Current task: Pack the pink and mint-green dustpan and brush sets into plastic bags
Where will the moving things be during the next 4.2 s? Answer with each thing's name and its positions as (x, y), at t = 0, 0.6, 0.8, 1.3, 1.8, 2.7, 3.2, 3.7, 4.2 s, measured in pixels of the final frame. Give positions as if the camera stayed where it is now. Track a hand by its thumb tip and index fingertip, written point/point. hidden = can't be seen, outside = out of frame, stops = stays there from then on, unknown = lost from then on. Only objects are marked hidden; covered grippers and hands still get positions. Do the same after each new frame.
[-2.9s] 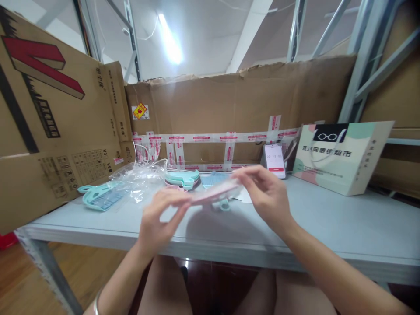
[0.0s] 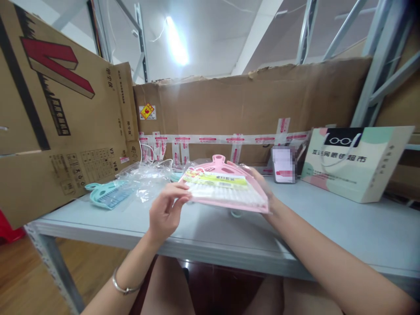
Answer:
pink dustpan and brush set in clear bag: (224, 183) (218, 186) (217, 188) (211, 184) (215, 181) (209, 185) (209, 188) (208, 195) (206, 196)
green and yellow label card: (217, 180) (215, 185) (213, 188) (205, 244) (215, 251) (202, 215) (195, 212) (193, 221) (196, 230)
left hand: (187, 199)/(189, 198) (192, 181)/(196, 183) (192, 185)/(195, 187) (183, 181)/(184, 181) (194, 248)/(208, 249) (199, 209)/(207, 209) (185, 206)/(194, 204) (183, 214)/(193, 210) (194, 225)/(200, 219)
right hand: (240, 161)/(222, 164) (227, 176)/(227, 169) (226, 175)/(223, 172) (221, 191)/(219, 187) (225, 184)/(222, 183) (224, 183)/(217, 183) (225, 185)/(216, 182) (219, 185)/(228, 168) (208, 207)/(203, 208)

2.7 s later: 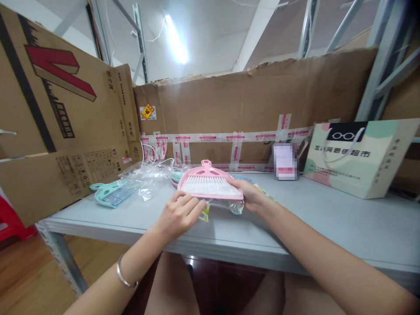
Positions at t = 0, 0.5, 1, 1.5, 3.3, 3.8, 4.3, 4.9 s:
pink dustpan and brush set in clear bag: (209, 183) (209, 186) (208, 192) (206, 194) hidden (205, 202) stops
green and yellow label card: (202, 212) (196, 209) (193, 218) (196, 226) (171, 210) (226, 245) (226, 242) (217, 227)
left hand: (198, 206)/(206, 206) (184, 203)/(193, 201) (183, 211)/(192, 207) (193, 221)/(199, 216) (163, 211)/(180, 204) (215, 242)/(222, 238) (213, 240)/(220, 230) (218, 248)/(213, 220)
right hand: (224, 180)/(217, 180) (225, 182)/(216, 180) (218, 182)/(228, 165) (208, 204)/(202, 205) unknown

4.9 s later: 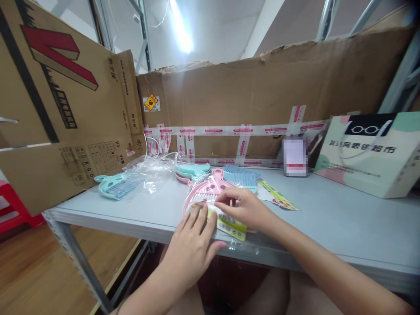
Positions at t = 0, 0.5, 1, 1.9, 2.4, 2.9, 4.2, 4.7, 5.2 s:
pink dustpan and brush set in clear bag: (211, 197) (215, 196) (220, 201) (222, 194) (252, 195) (364, 197) hidden (374, 201) (374, 201)
green and yellow label card: (222, 222) (211, 211) (220, 221) (223, 223) (259, 221) (373, 212) hidden (389, 215) (389, 215)
mint-green dustpan: (192, 169) (192, 169) (192, 169) (192, 169) (192, 169) (200, 169) (263, 192) (222, 179) (203, 156)
mint-green brush with blue bristles: (241, 179) (241, 179) (241, 179) (241, 179) (241, 179) (241, 179) (241, 179) (241, 179) (241, 205)
left hand: (224, 243)/(218, 215) (233, 242)/(208, 204) (199, 267)/(204, 219) (192, 212)/(184, 212) (206, 217)/(194, 208) (194, 159)/(197, 161) (205, 154)/(201, 147) (214, 163)/(217, 159) (188, 151)/(189, 146)
right hand: (217, 204)/(217, 209) (221, 214)/(217, 218) (253, 243)/(242, 240) (252, 212)/(249, 195) (288, 193)/(275, 186) (405, 194)/(409, 207) (227, 164)/(214, 162) (238, 156)/(231, 160) (248, 208)/(243, 198)

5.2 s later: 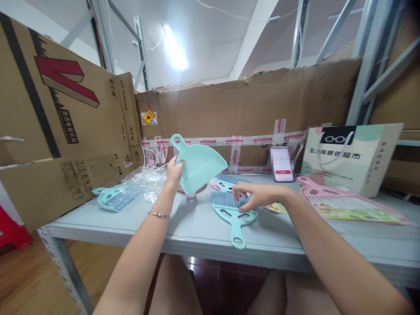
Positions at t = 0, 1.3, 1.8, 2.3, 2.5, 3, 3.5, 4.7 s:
mint-green dustpan: (199, 166) (228, 194) (230, 198) (225, 201) (222, 202) (218, 200) (218, 198) (215, 178)
mint-green brush with blue bristles: (234, 210) (227, 189) (228, 193) (224, 196) (221, 197) (217, 195) (217, 194) (211, 174)
green and yellow label card: (276, 207) (276, 207) (276, 207) (276, 207) (276, 207) (269, 200) (271, 200) (217, 181)
left hand: (185, 162)/(185, 158) (221, 174)/(225, 172) (221, 176)/(220, 185) (223, 173)/(214, 185) (218, 175)/(209, 186) (213, 176)/(210, 184) (213, 175)/(209, 183) (199, 161)/(203, 167)
right hand: (241, 214)/(236, 204) (231, 173)/(238, 174) (221, 170)/(226, 176) (216, 173)/(222, 180) (233, 167)/(232, 170) (258, 202)/(266, 198) (259, 202)/(265, 195) (220, 181)/(213, 175)

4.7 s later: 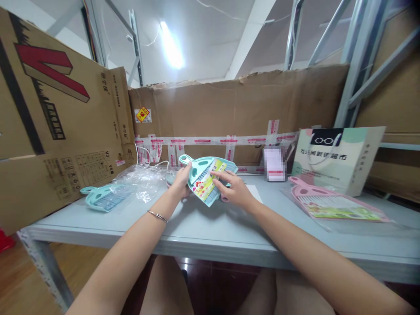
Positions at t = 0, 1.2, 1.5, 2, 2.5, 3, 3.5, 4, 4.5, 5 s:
mint-green dustpan: (210, 178) (211, 175) (213, 173) (217, 173) (222, 176) (235, 168) (239, 166) (231, 179) (223, 174) (221, 171)
mint-green brush with blue bristles: (205, 173) (206, 170) (209, 170) (212, 170) (217, 171) (232, 164) (236, 162) (227, 176) (220, 168) (217, 165)
green and yellow label card: (210, 180) (219, 176) (221, 174) (223, 174) (225, 175) (237, 165) (241, 162) (234, 174) (225, 171) (221, 169)
clear plastic bag: (144, 181) (144, 181) (144, 181) (144, 181) (144, 181) (145, 178) (178, 177) (191, 176) (206, 157) (211, 152)
right hand: (214, 181)/(208, 174) (217, 176)/(216, 172) (218, 172)/(233, 158) (219, 171)/(221, 169) (232, 170)/(231, 166) (242, 165)/(244, 161) (247, 164)/(249, 160) (239, 171)/(236, 168) (229, 172)/(229, 168) (227, 170)/(228, 166)

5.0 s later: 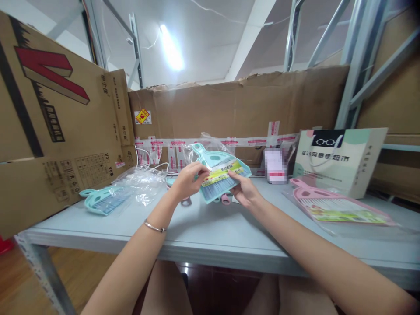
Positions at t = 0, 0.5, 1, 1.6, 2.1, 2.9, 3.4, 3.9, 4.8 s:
mint-green dustpan: (221, 173) (223, 172) (219, 175) (215, 178) (219, 172) (218, 160) (216, 161) (217, 166) (235, 158)
mint-green brush with blue bristles: (217, 167) (220, 166) (216, 169) (213, 174) (218, 167) (217, 156) (216, 157) (217, 161) (233, 152)
green and yellow label card: (222, 171) (226, 169) (219, 176) (215, 179) (220, 172) (220, 163) (218, 166) (218, 176) (238, 163)
clear plastic bag: (211, 154) (213, 160) (213, 165) (212, 173) (218, 171) (218, 161) (216, 162) (217, 166) (235, 159)
left hand: (208, 173)/(209, 176) (208, 165)/(212, 167) (213, 179)/(210, 172) (204, 173)/(205, 176) (207, 171)/(201, 170) (205, 172)/(205, 170) (200, 165)/(200, 164) (199, 187)/(200, 181) (204, 173)/(204, 169)
right hand: (228, 172)/(228, 168) (230, 170)/(233, 166) (232, 171)/(234, 175) (230, 180)/(228, 176) (234, 173)/(235, 173) (232, 170)/(232, 169) (226, 175)/(232, 163) (238, 182)/(234, 176) (254, 159)/(256, 158)

